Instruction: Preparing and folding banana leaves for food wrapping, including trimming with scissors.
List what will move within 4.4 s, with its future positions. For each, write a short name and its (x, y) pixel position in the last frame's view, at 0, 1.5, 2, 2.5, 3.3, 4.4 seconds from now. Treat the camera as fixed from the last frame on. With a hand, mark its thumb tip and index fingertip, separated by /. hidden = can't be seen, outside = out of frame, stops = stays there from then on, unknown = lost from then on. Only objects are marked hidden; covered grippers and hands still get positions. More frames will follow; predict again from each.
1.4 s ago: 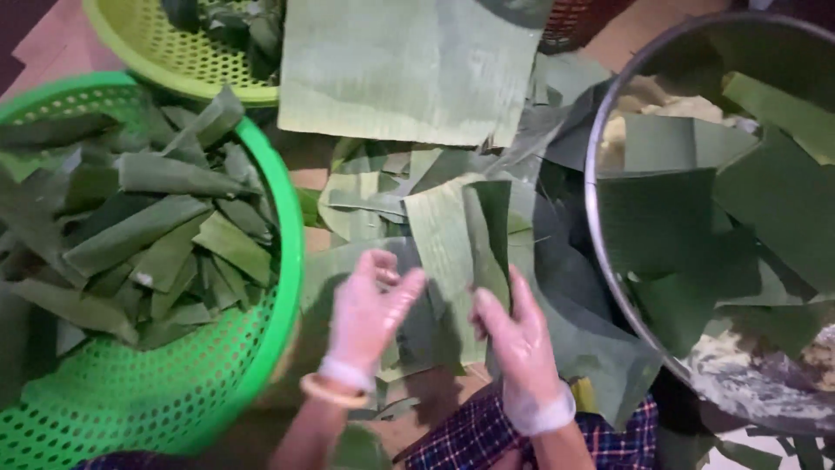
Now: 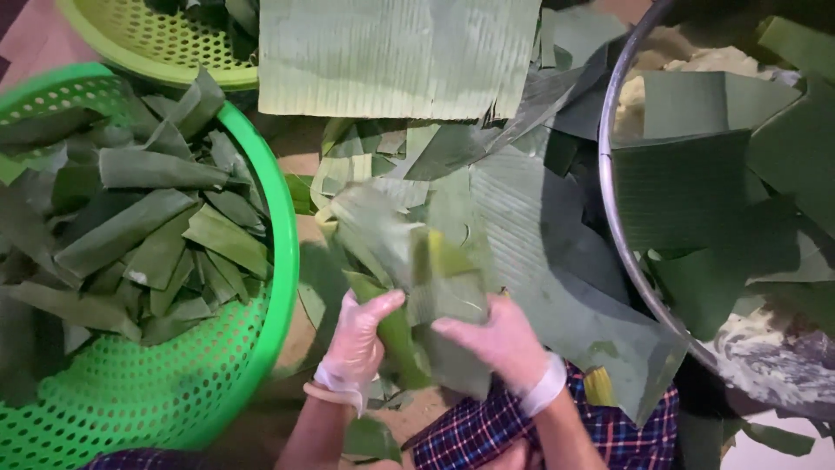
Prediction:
banana leaf folded into a parcel: (417, 294) (403, 340) (370, 331) (336, 304) (338, 331) (426, 348)
left hand: (395, 299)/(389, 284) (405, 332)/(416, 310) (366, 308)/(367, 277) (347, 293)/(355, 261) (344, 321)/(357, 306) (424, 403)/(408, 353)
right hand: (441, 328)/(456, 298) (431, 291)/(419, 257) (414, 388)/(418, 294) (418, 362)/(411, 329) (423, 393)/(424, 377) (510, 414)/(507, 401)

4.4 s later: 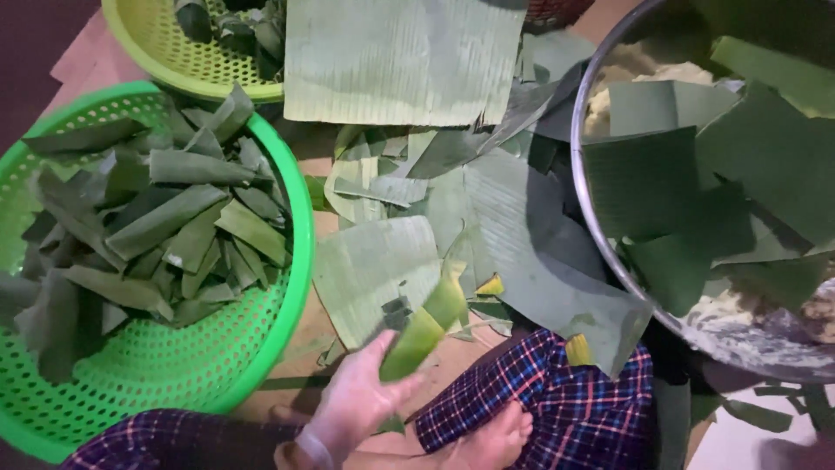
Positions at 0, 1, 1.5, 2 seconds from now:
banana leaf folded into a parcel: (417, 337) (371, 308) hidden hidden
left hand: (416, 385)/(401, 343) (379, 303)/(378, 283) (99, 45)/(94, 15) (268, 86)/(274, 55)
right hand: (498, 402)/(496, 392) (379, 346)/(389, 306) (381, 344)/(381, 326) (371, 357)/(371, 342)

